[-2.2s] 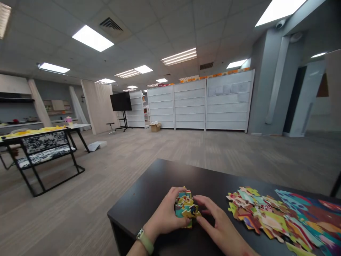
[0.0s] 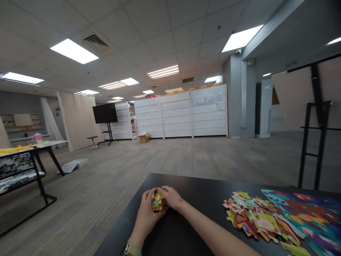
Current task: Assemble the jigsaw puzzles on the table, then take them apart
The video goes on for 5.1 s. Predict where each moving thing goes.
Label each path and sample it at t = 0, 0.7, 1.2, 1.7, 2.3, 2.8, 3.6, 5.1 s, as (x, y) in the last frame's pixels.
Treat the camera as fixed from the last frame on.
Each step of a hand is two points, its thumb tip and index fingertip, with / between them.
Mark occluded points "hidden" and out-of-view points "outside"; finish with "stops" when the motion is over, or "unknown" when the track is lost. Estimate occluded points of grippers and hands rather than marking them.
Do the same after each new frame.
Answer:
bunch of red, pink and lime puzzle pieces: (256, 217) (256, 217) (256, 217) (246, 219) (242, 226) (241, 228) (250, 233) (234, 226)
left hand: (161, 211)/(157, 189) (149, 186)/(153, 183) (174, 198)/(170, 190) (260, 253)/(233, 199) (237, 233)/(237, 210) (237, 249)/(233, 217) (242, 233)/(249, 225) (216, 254)/(223, 233)

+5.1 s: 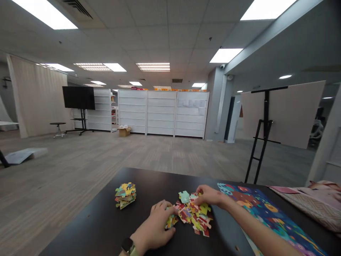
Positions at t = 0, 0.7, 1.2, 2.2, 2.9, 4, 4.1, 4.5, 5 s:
bunch of red, pink and lime puzzle pieces: (191, 212) (187, 214) (190, 214) (191, 215) (195, 220) (199, 216) (199, 215) (199, 214) (207, 198)
left hand: (171, 235)/(180, 218) (165, 231)/(178, 213) (164, 227)/(180, 210) (165, 216)/(173, 198) (191, 216)/(192, 202) (202, 236)/(194, 193) (202, 235)/(195, 194) (197, 217)/(184, 182) (206, 248)/(201, 223)
right hand: (195, 204)/(197, 197) (176, 195)/(177, 186) (198, 216)/(196, 199) (205, 212)/(197, 199) (207, 198)/(206, 190) (199, 227)/(190, 193) (198, 244)/(190, 194) (195, 234)/(189, 198) (208, 194)/(207, 183)

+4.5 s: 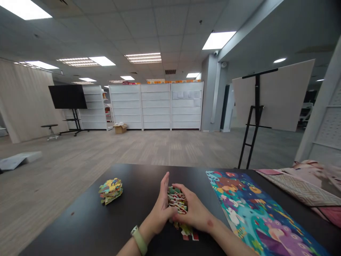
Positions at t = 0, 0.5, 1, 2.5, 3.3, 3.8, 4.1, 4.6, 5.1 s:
bunch of red, pink and lime puzzle pieces: (177, 202) (189, 186) (187, 187) (178, 206) (179, 201) (175, 207) (175, 208) (176, 208) (178, 207)
left hand: (177, 205)/(167, 173) (186, 232)/(184, 210) (175, 237)/(183, 215) (182, 243)/(174, 186) (180, 219)/(179, 189) (179, 233)/(176, 189) (178, 233)/(175, 190) (178, 235)/(175, 188) (181, 232)/(178, 188)
right hand: (174, 220)/(171, 187) (189, 182)/(192, 172) (185, 185)/(189, 173) (179, 224)/(178, 178) (185, 196)/(179, 185) (181, 201)/(179, 193) (182, 197)/(186, 194) (190, 180)/(189, 185) (187, 184)/(180, 182)

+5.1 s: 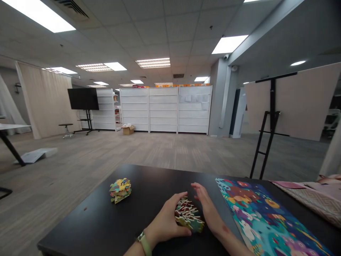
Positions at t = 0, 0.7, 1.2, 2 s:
bunch of red, pink and lime puzzle pieces: (188, 215) (188, 213) (193, 210) (185, 211)
left hand: (191, 241)/(187, 194) (190, 237)/(185, 194) (181, 222)/(185, 195) (178, 235)/(181, 189)
right hand: (198, 191)/(189, 189) (204, 222)/(197, 211) (201, 224)/(201, 212) (181, 235)/(178, 194)

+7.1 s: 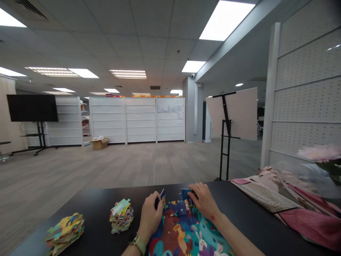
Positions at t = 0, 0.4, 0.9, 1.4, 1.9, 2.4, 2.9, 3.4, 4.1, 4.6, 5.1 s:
blue animal jigsaw puzzle: (185, 229) (186, 234) (185, 237) (193, 246) (193, 247) (193, 242) (192, 250) (194, 252) (201, 255) (199, 251) (197, 252)
left hand: (162, 201)/(164, 204) (175, 221)/(176, 206) (170, 207)/(176, 207) (175, 224)/(180, 219) (180, 248)/(186, 238) (170, 227)/(170, 211) (168, 219)/(170, 210) (167, 223)/(170, 221) outside/(209, 251) outside/(203, 255) outside/(202, 252)
right hand: (189, 192)/(189, 192) (193, 187)/(191, 189) (189, 189)/(187, 191) (189, 182)/(190, 184) (184, 186)/(182, 192) (201, 196)/(200, 196) (208, 192)/(205, 188) (216, 214)/(209, 213) (219, 230)/(213, 221) (225, 238)/(219, 227) (225, 227)/(220, 216)

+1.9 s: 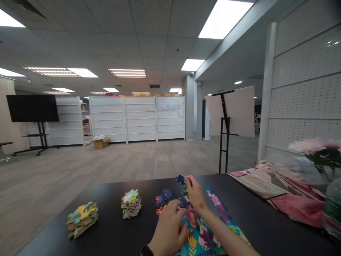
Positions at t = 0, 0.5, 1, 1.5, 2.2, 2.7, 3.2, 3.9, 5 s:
blue animal jigsaw puzzle: (196, 226) (195, 224) (194, 230) (197, 231) (203, 232) (201, 230) (199, 230) (194, 229) (190, 228)
left hand: (185, 227)/(189, 219) (175, 212)/(174, 199) (173, 205)/(174, 198) (173, 208)/(175, 207) outside/(210, 229) outside/(204, 233) outside/(203, 231) (203, 255)/(199, 232) (199, 252)/(203, 232)
right hand: (187, 177)/(185, 183) (201, 187)/(201, 187) (208, 183)/(206, 180) (215, 200)/(209, 200) (218, 213)/(213, 207) (223, 219)/(218, 211) (223, 209)/(219, 201) (225, 225)/(222, 223) (213, 213)/(212, 207)

